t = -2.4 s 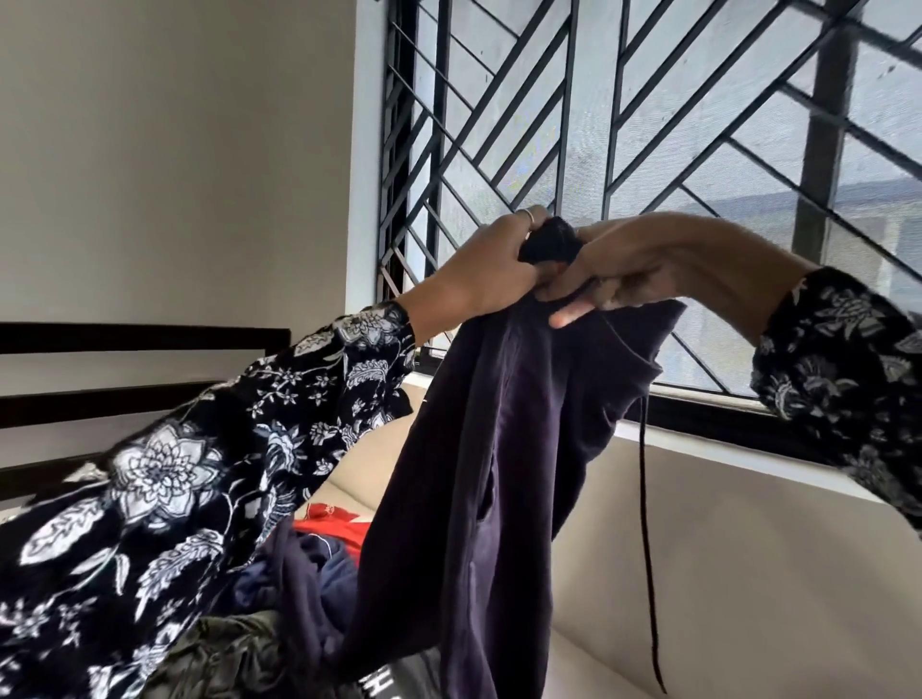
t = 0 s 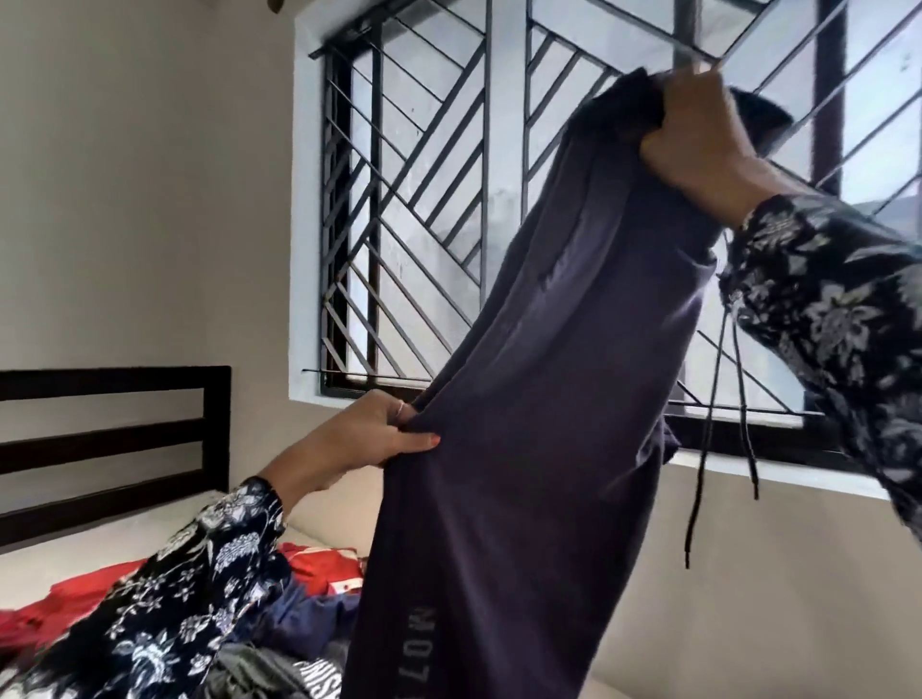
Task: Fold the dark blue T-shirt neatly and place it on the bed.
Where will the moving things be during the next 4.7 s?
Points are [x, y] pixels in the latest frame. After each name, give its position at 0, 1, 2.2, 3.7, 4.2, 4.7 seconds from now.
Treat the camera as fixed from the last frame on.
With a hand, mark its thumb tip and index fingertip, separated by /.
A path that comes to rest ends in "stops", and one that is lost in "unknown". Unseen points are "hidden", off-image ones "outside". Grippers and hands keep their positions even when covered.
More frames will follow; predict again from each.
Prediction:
dark purple-blue sweatpants: hidden outside [463, 590] [525, 528] [531, 502] [530, 542]

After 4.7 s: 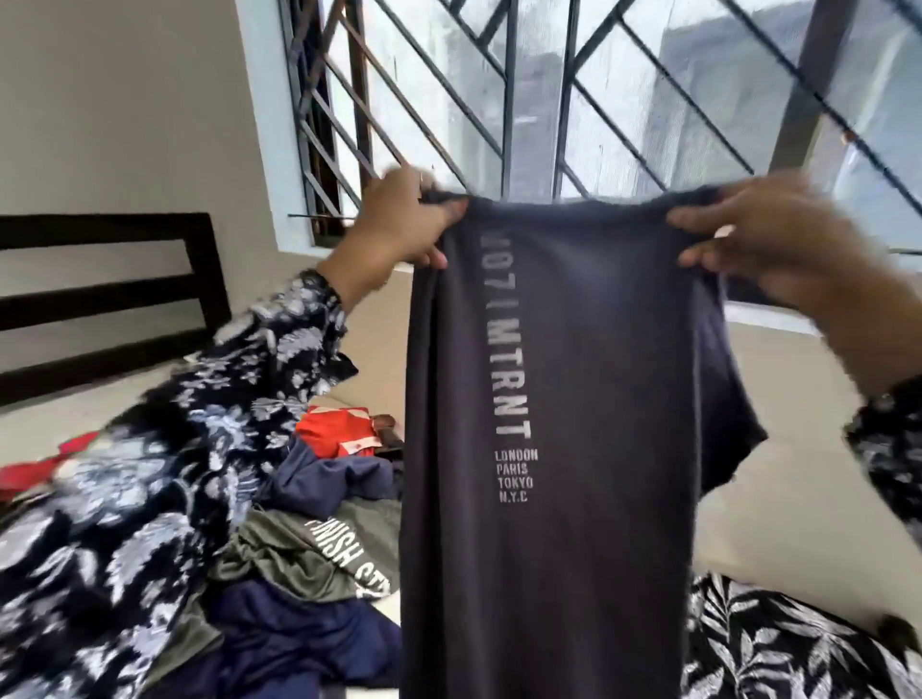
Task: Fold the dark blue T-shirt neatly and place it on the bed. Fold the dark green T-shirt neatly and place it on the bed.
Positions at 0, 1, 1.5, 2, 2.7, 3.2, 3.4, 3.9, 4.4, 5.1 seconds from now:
dark purple-blue sweatpants: [569, 432] [533, 638] [533, 631] [536, 628] [557, 614] [795, 588] [877, 645] outside [836, 696] [755, 650]
left hand: [461, 204]/[450, 216] [466, 698]/[447, 647] [472, 648]/[462, 665] [499, 629]/[492, 645] [532, 569]/[531, 568] [741, 545]/[757, 557] [778, 593]/[775, 604] [726, 670]/[702, 658] [621, 643]/[590, 615] [251, 648]/[239, 623]
right hand: [665, 221]/[673, 213] outside outside/[507, 655] outside/[505, 647] [607, 607]/[610, 636] unknown

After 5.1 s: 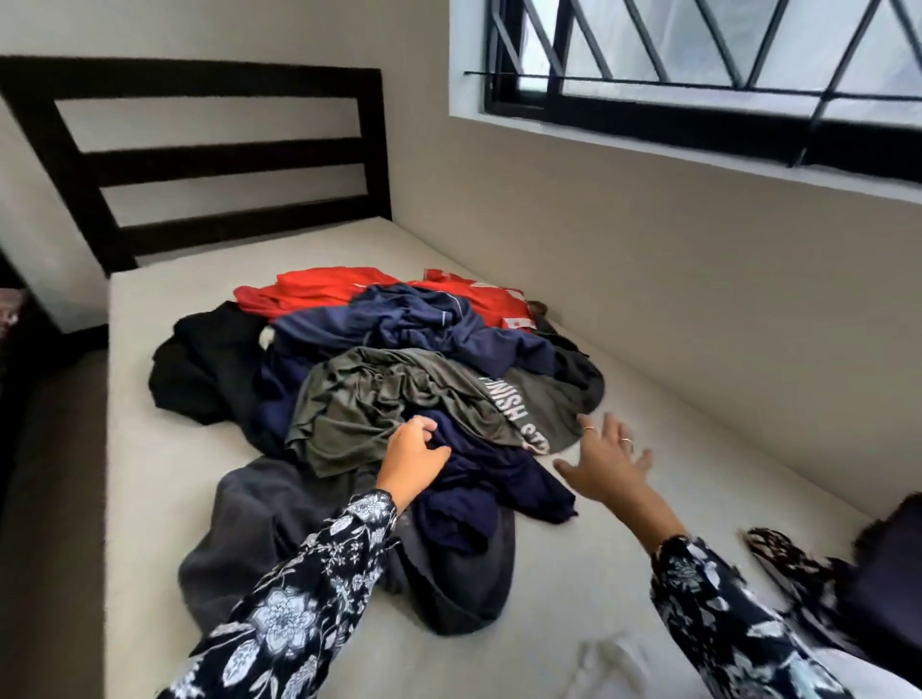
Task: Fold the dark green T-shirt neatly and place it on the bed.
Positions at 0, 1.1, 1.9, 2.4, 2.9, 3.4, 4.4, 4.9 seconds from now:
dark green FINISH STRONG T-shirt: [403, 392] [415, 403] [550, 363] [694, 389] [660, 445] [616, 435] [614, 448] [593, 447]
left hand: [445, 450]/[433, 431] [433, 402]/[433, 379] [629, 165]/[649, 234] [756, 93]/[702, 139] [536, 361]/[515, 352] [488, 217]/[535, 187] [528, 264]/[556, 202] [532, 241]/[543, 222]
right hand: [555, 456]/[583, 411] [554, 415]/[558, 411] [687, 133]/[678, 137] [884, 77]/[856, 117] [867, 250]/outside [862, 341]/[789, 289] outside/[893, 233] [825, 345]/[813, 346]

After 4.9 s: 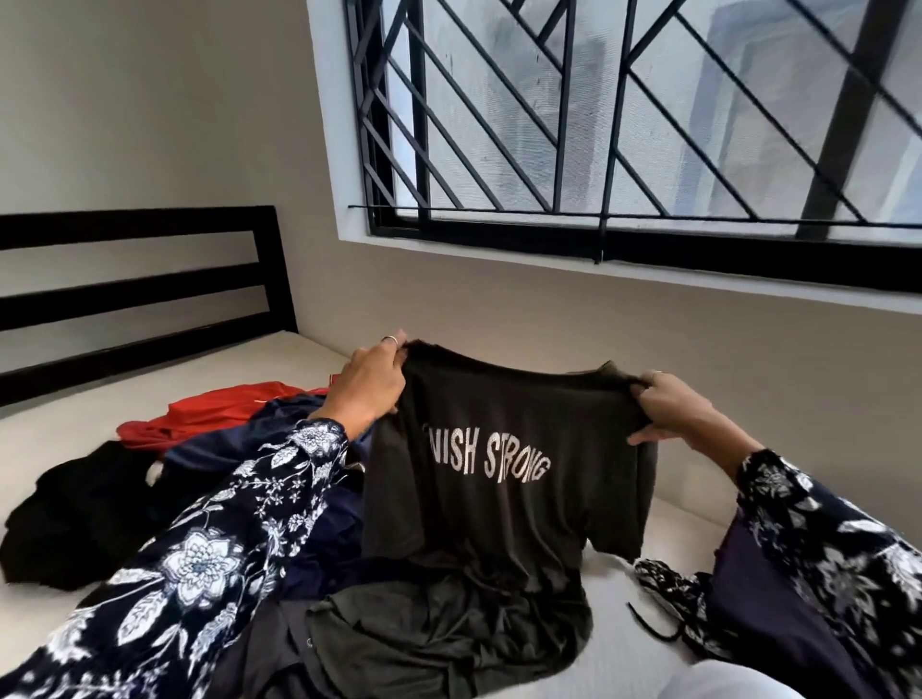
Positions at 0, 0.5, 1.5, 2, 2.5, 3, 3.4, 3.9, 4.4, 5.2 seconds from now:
dark green FINISH STRONG T-shirt: [497, 519] [510, 395] [528, 361] [509, 470] [514, 476] [587, 355] [604, 339] [619, 277] [638, 299] [582, 519]
left hand: [397, 349]/[407, 332] [378, 210]/[367, 203] [344, 102]/[351, 117] [521, 303]/[518, 277] [508, 235]/[520, 230] [354, 162]/[358, 177] [408, 45]/[367, 121] outside outside [513, 375]/[502, 373]
right hand: [634, 396]/[629, 398] [684, 174]/[679, 174] [818, 100]/[774, 79] [553, 234]/[553, 228] [475, 303]/[512, 279] [786, 188]/[766, 167] [895, 77]/[880, 70] outside outside [710, 413]/[711, 410]

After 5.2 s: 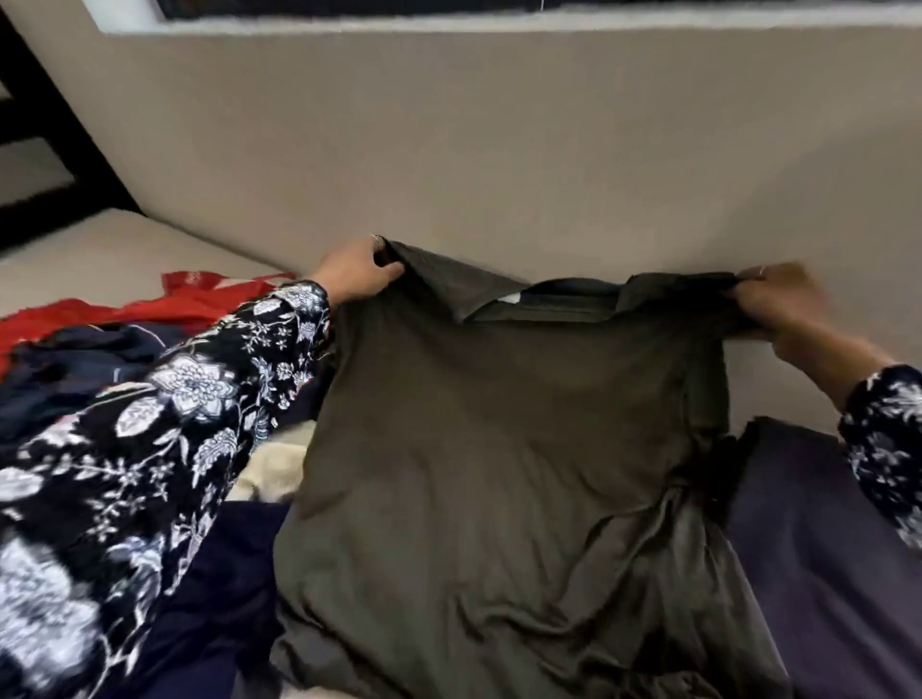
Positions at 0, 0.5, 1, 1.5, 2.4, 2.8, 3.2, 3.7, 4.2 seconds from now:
dark green FINISH STRONG T-shirt: [519, 483] [515, 512] [498, 525] [482, 532] [439, 583] outside outside outside outside
left hand: [400, 265]/[387, 262] [378, 461]/[363, 434] [362, 571]/[300, 567] [338, 593]/[310, 600] [264, 585]/[275, 598] outside outside outside outside
right hand: [717, 294]/[721, 292] [623, 493]/[636, 473] outside/[580, 573] outside/[566, 565] [632, 677]/[613, 602] outside outside [309, 474]/[329, 447] [334, 423]/[349, 411]

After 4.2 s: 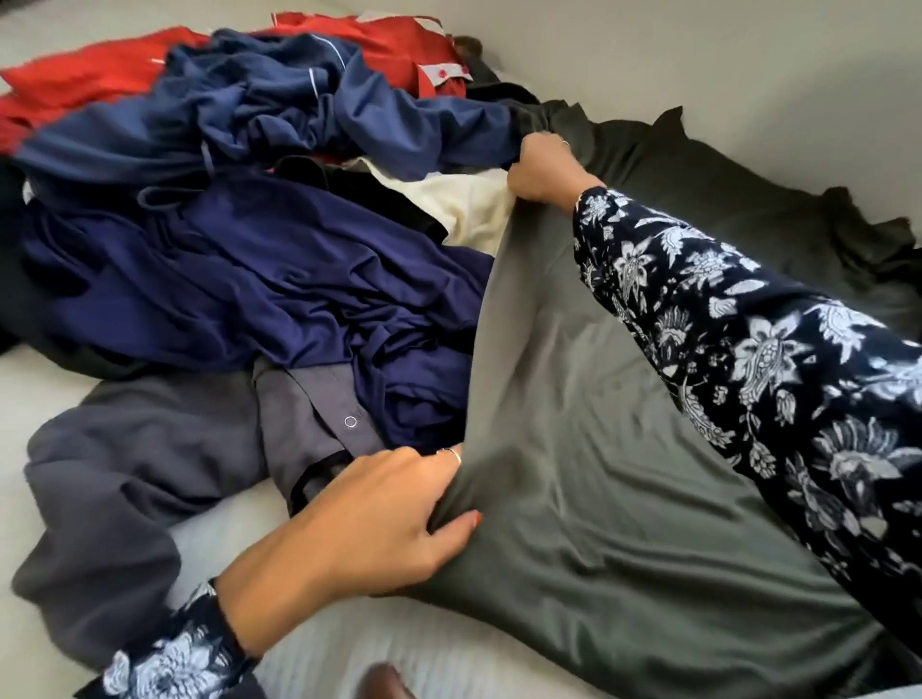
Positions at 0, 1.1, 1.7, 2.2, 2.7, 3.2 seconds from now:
dark green FINISH STRONG T-shirt: [634, 425] [741, 440] [777, 462] [723, 457] [751, 422] [671, 400]
left hand: [495, 503]/[491, 456] outside/[763, 668] [897, 320]/[897, 313] outside/[892, 223] [840, 165]/[870, 150] [672, 180]/[643, 184]
right hand: [522, 168]/[527, 164] [891, 525]/outside outside/[891, 542] [873, 546]/[835, 475] outside [724, 632]/[746, 542]

